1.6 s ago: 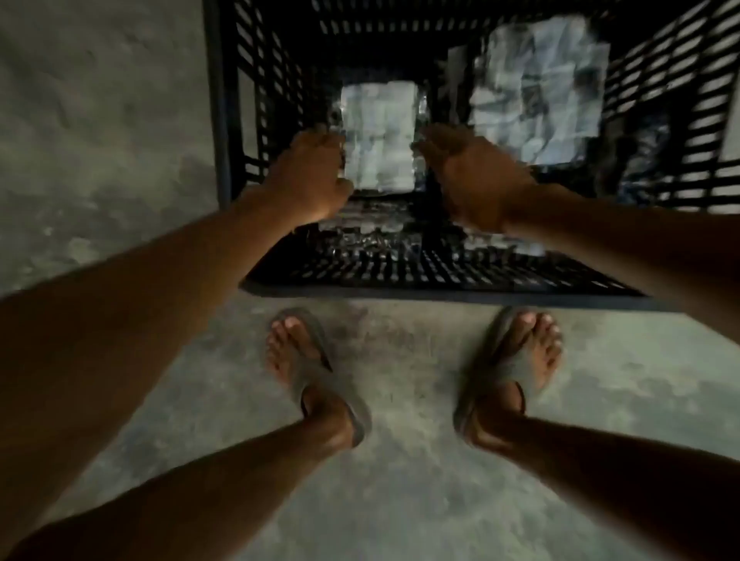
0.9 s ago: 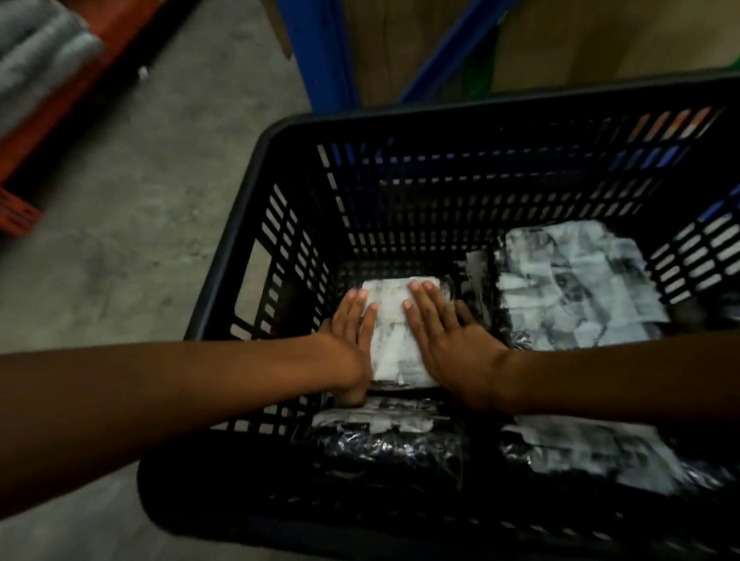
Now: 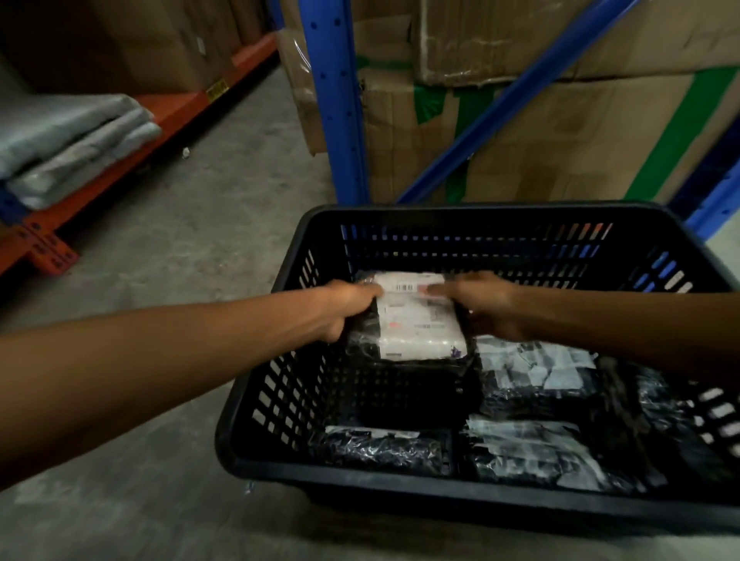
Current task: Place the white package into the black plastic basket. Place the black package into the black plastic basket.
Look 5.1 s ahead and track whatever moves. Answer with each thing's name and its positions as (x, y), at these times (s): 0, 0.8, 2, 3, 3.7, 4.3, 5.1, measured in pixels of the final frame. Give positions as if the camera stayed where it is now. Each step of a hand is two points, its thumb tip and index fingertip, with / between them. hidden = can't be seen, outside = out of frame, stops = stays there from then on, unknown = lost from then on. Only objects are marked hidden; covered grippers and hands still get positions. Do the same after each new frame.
small black package with white label: (413, 318) (389, 350) (383, 384) hidden hidden hidden hidden
black package with barcode label: (382, 449) (382, 449) (384, 329) (387, 387) stops
black package with large white label: (535, 370) (535, 370) (535, 370) (525, 336) (438, 362) (385, 315) (388, 310)
black package with overlapping white labels: hidden hidden hidden hidden (510, 374) (510, 374) (485, 341)
left hand: (385, 288)/(378, 306) (371, 362)/(371, 347) (369, 302)/(353, 289) (495, 392)/(503, 319) (406, 312)/(400, 332) (371, 285)/(331, 258) (473, 371)/(463, 328)
right hand: (422, 293)/(427, 302) (405, 361)/(409, 321) (402, 315)/(412, 316) (557, 382)/(538, 320) (454, 306)/(455, 306) (395, 288)/(410, 279) (512, 372)/(510, 326)

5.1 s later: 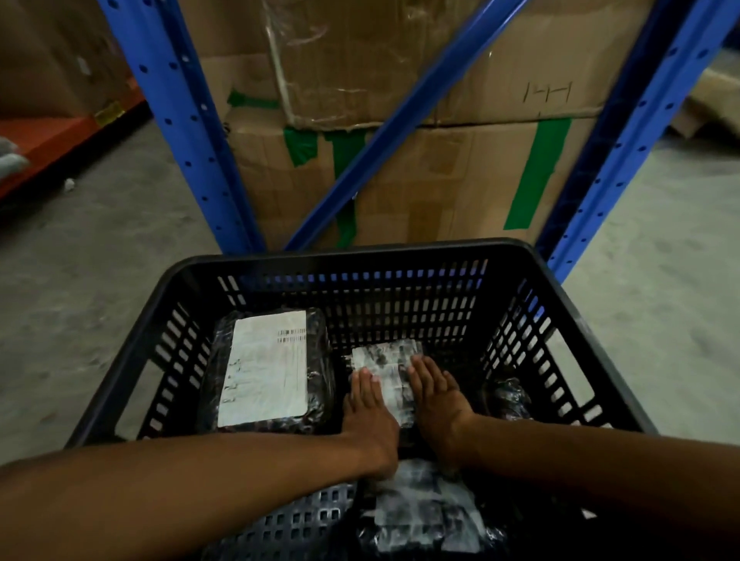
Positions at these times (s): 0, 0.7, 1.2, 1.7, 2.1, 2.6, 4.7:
black package with overlapping white labels: (391, 379) (442, 363) (408, 387) (394, 398) (398, 454) stops
black package with printed shipping label: (425, 509) (425, 509) (425, 509) (425, 509) (414, 511) (427, 489) (409, 413)
crinkled black plastic package: (506, 403) (506, 403) (506, 403) (506, 403) (506, 403) (506, 403) (513, 458)
left hand: (376, 416)/(366, 369) (388, 285)/(384, 318) (384, 362)/(362, 347) (383, 389)/(358, 346) (375, 553)/(376, 483) (383, 464)/(379, 449) (529, 542)/(519, 506)
right hand: (417, 410)/(413, 361) (472, 275)/(461, 302) (412, 354)/(420, 355) (414, 376)/(425, 352) (459, 555)/(440, 507) (464, 477)/(444, 467) (560, 453)/(507, 429)

